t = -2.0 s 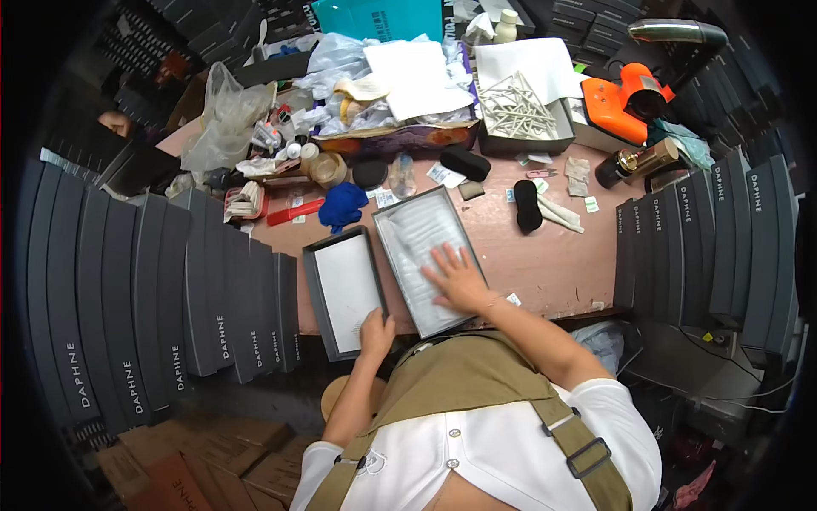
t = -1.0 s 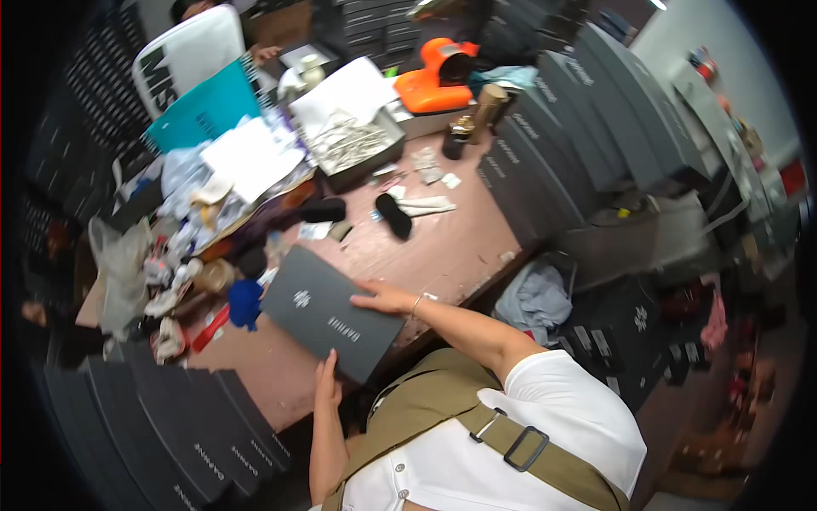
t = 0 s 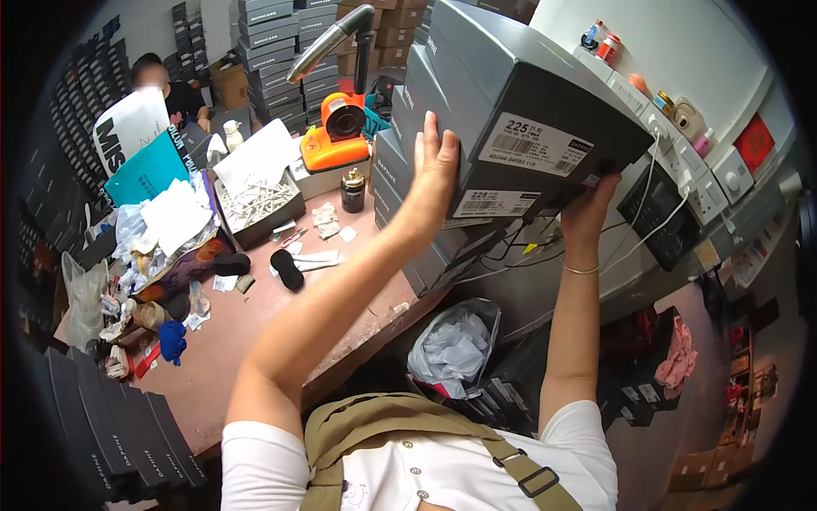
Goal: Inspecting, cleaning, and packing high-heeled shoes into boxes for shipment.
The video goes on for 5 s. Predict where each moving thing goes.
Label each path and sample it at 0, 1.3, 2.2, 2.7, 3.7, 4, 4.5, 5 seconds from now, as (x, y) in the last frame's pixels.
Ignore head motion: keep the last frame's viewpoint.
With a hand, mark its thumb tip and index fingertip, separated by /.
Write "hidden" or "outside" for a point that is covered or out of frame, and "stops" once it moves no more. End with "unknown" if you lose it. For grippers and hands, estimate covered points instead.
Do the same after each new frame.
dark grey shoebox lid: (492, 64) hidden (471, 53) stops
dark grey shoebox base: (543, 138) hidden (484, 88) stops
dark grey shoebox lid: hidden hidden (236, 371) (200, 355) (134, 390) stops
dark grey shoebox base: hidden hidden (252, 418) (218, 399) (144, 337) stops
white shoe dust bag: hidden hidden hidden hidden hidden (239, 379) (220, 383) (214, 374)
striped translucent wrapping sheet: hidden hidden hidden hidden (147, 343) (167, 370) (192, 305) (192, 305)
left hand: (447, 133)/(428, 119) (193, 441)/(187, 423) (233, 392)/(239, 390) (217, 376)/(231, 370) (217, 370)/(211, 366) (230, 374)/(217, 367) (203, 369)/(220, 361) (180, 383)/(196, 370)

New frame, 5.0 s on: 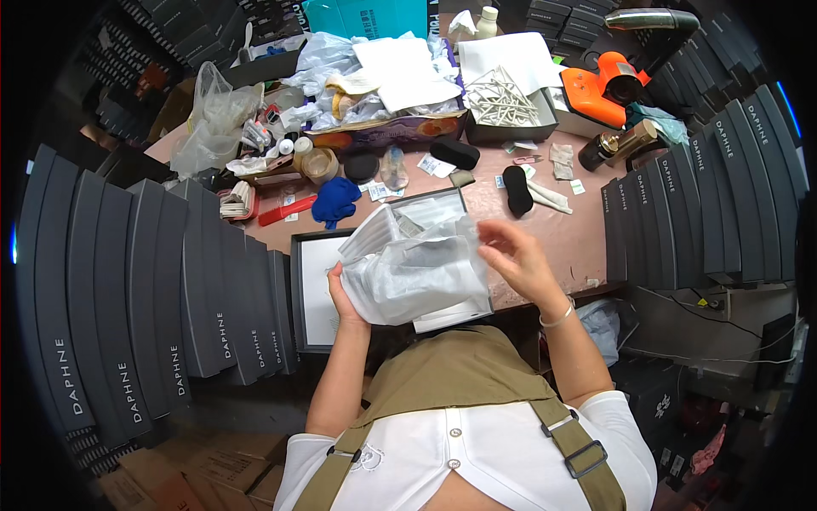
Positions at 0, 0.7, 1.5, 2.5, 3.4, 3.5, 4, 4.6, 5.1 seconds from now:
black high-heeled shoe: (415, 271) (468, 262) (355, 253) (376, 265) stops
black high-heeled shoe: hidden hidden hidden (435, 227) (448, 289) (447, 293) (480, 197) (400, 273) (428, 299)
white shoe dust bag: (411, 275) (336, 236) (317, 266) stops
white shoe dust bag: hidden hidden (430, 237) (430, 227) (446, 300) (438, 302) (442, 258) (446, 238) (446, 238)
white shoe support stick: hidden hidden (427, 259) (421, 230) (446, 236) (467, 235) (541, 217) (434, 257) hidden
white toe insert: hidden hidden hidden hidden hidden hidden (463, 175) (395, 252) (392, 266)
left hand: (340, 262)/(367, 252) (270, 247)/(272, 242) (373, 258)/(344, 242) (477, 297)/(478, 289) (410, 321)/(407, 288) (397, 336)/(397, 304) (456, 295)/(450, 279) (377, 256)/(392, 249) (381, 273)/(420, 262)
right hand: (474, 265)/(472, 240) (527, 265)/(501, 253) (440, 282)/(443, 279) (448, 233)/(435, 215) (464, 273)/(463, 258) (479, 263)/(477, 267) (528, 229)/(517, 225) (461, 266)/(466, 264) (411, 273)/(411, 262)

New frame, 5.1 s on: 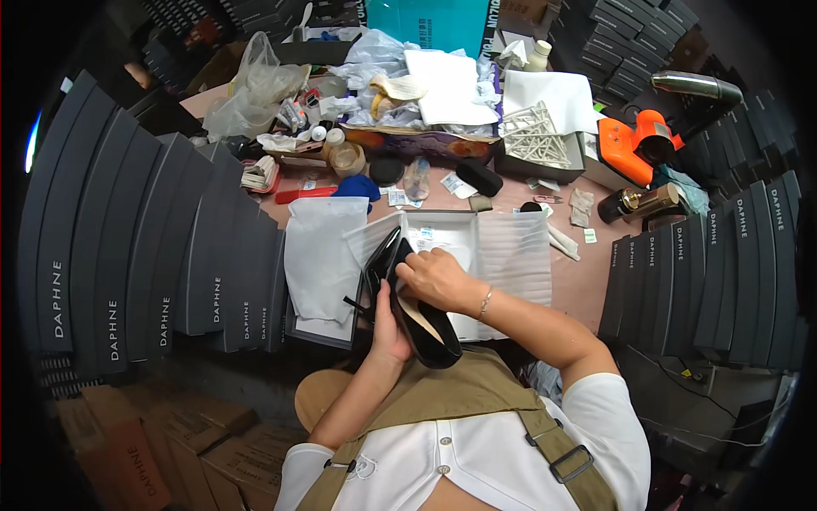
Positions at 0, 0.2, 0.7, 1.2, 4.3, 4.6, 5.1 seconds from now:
black high-heeled shoe: (420, 313) (424, 325) (393, 312) (419, 331) (419, 339) (422, 347) (413, 348)
white toe insert: (392, 274) (390, 279) (383, 290) hidden hidden hidden hidden
left hand: (380, 278)/(420, 275) (383, 293)/(421, 289) (354, 287)/(397, 287) (375, 300)/(417, 297) (395, 270)/(397, 269) (408, 271)/(412, 269) (384, 267)/(402, 268)
right hand: (410, 284)/(412, 274) (411, 298)/(414, 292) (438, 273)/(442, 268) (408, 309)/(410, 305) (403, 306)/(412, 306) (409, 320)/(416, 311) (407, 343)/(397, 331)

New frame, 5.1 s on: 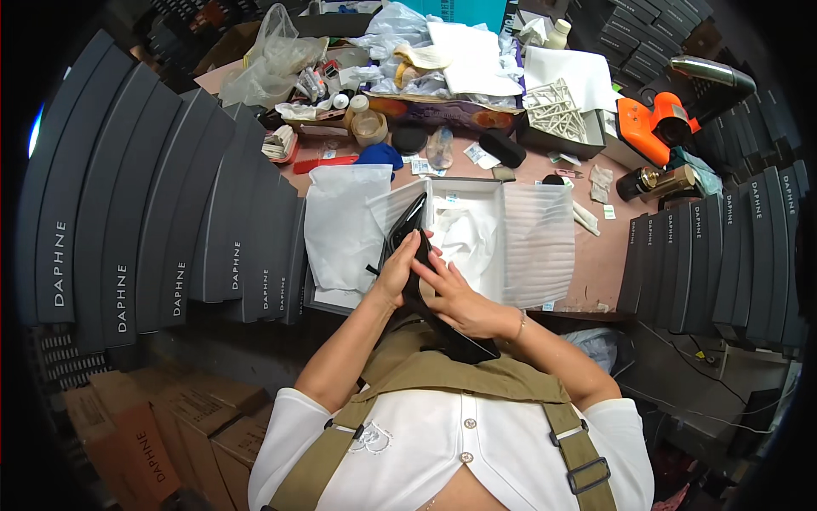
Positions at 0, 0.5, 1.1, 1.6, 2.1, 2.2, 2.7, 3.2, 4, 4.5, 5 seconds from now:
black high-heeled shoe: (440, 317) (414, 308) (484, 253) (486, 259) stops
small red snack packet: hidden hidden hidden hidden hidden hidden hidden hidden (115, 205) (122, 245) (142, 312)
left hand: (416, 232)/(433, 233) (392, 263)/(405, 261) (422, 341)/(420, 332) (381, 444)/(385, 437) (370, 445)/(372, 444) (360, 447)/(361, 447) (265, 437)/(267, 435) (144, 326)/(145, 323) (119, 209)/(122, 204) (113, 209)/(112, 205) (144, 322)/(143, 314)
right hand: (439, 310)/(428, 297) (413, 333)/(413, 316) (489, 277)/(481, 252) (388, 413)/(379, 395) (375, 446)/(370, 436) (364, 446)/(361, 435) (300, 386)/(302, 380) (299, 359)/(304, 356) (241, 347)/(248, 345) (201, 337)/(208, 336) (139, 321)/(144, 318)

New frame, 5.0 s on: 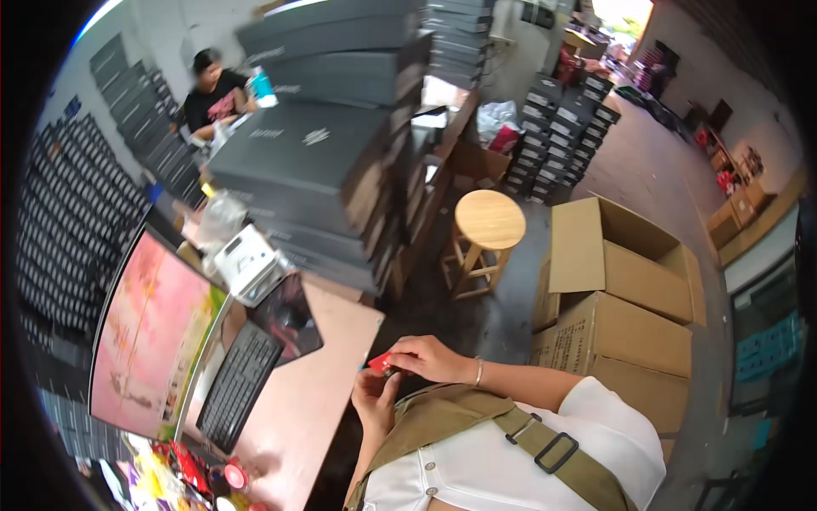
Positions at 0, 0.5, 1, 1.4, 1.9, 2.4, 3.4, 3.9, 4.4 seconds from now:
small red snack packet: (380, 363) (541, 294) (573, 205) (608, 146) hidden hidden (504, 161) hidden hidden
left hand: (395, 377)/(383, 371) (539, 290)/(539, 292) (568, 192)/(572, 203) (603, 131)/(609, 142) (634, 98)/(641, 103) (593, 70)/(596, 73) (525, 165)/(523, 170) (515, 158)/(512, 162) (438, 113)/(432, 117)
right hand: (393, 361)/(391, 359) (545, 296)/(544, 295) (572, 211)/(575, 212) (618, 165)/(620, 164) (663, 113)/(659, 114) (618, 81)/(616, 82) (505, 163)/(507, 165) (501, 157)/(497, 159) (429, 122)/(414, 119)

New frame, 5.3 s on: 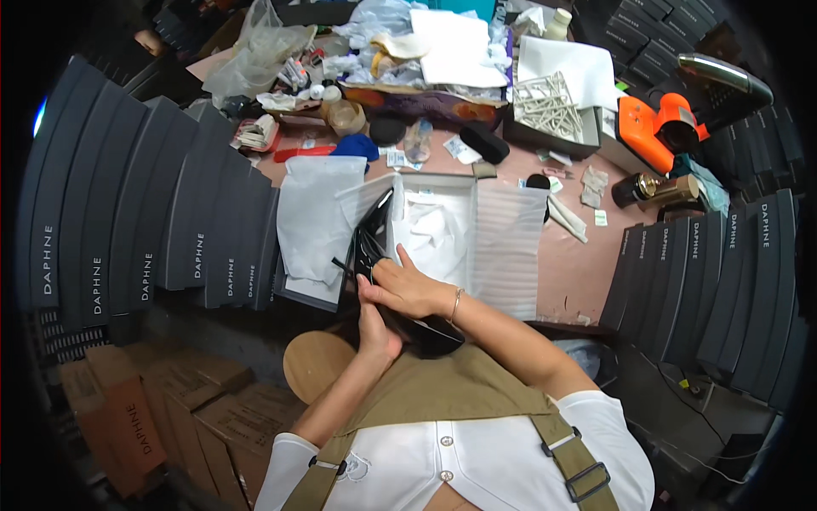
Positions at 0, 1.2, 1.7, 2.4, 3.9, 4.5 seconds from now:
black high-heeled shoe: (406, 313) (393, 309) (393, 320) (393, 290) (398, 285) (374, 279)
white toe insert: hidden hidden hidden hidden (389, 259) (368, 254)
left hand: (355, 277)/(392, 269) (369, 228)/(395, 236) (366, 239)/(386, 243) (365, 266)/(401, 262) (386, 270)/(392, 260) (373, 261)/(370, 248)
right hand: (368, 292)/(383, 286) (378, 270)/(389, 270) (377, 283)/(386, 276) (438, 229)/(436, 216) (395, 275)/(397, 261) (430, 264)/(441, 238)

